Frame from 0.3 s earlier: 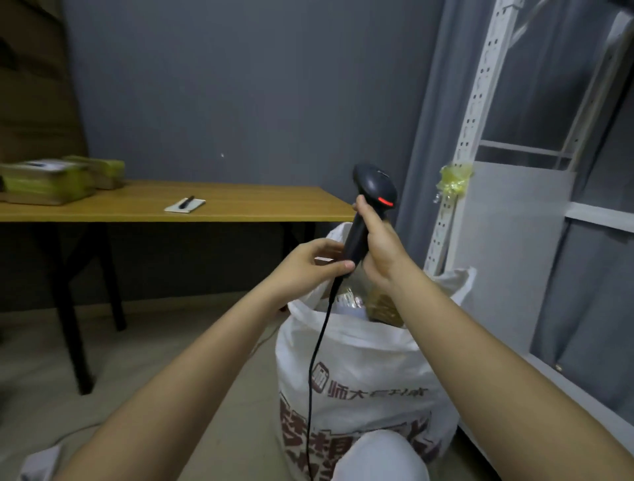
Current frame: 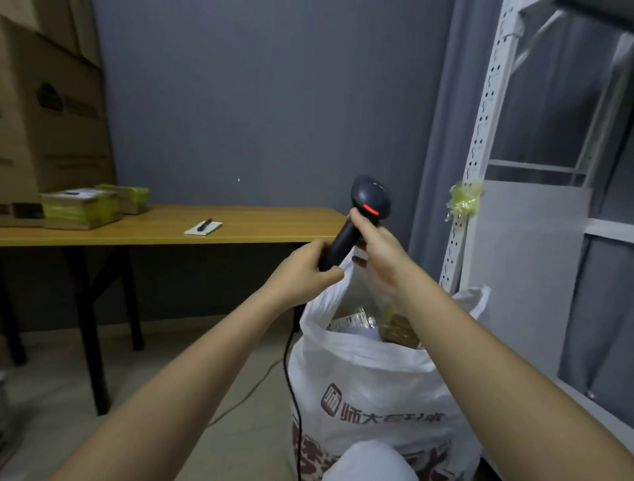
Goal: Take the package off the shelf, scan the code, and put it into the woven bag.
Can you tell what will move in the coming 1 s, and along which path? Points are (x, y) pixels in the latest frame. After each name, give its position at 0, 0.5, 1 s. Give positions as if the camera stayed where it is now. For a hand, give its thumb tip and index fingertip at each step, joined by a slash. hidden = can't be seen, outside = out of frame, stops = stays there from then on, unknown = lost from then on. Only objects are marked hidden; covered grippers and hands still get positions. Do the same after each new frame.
black corded barcode scanner: (356, 220) (298, 200) (265, 200)
left hand: (339, 269)/(340, 254) (292, 221)/(279, 225) (266, 209)/(258, 209)
right hand: (349, 211)/(342, 217) (299, 218)/(301, 221) (300, 217)/(303, 221)

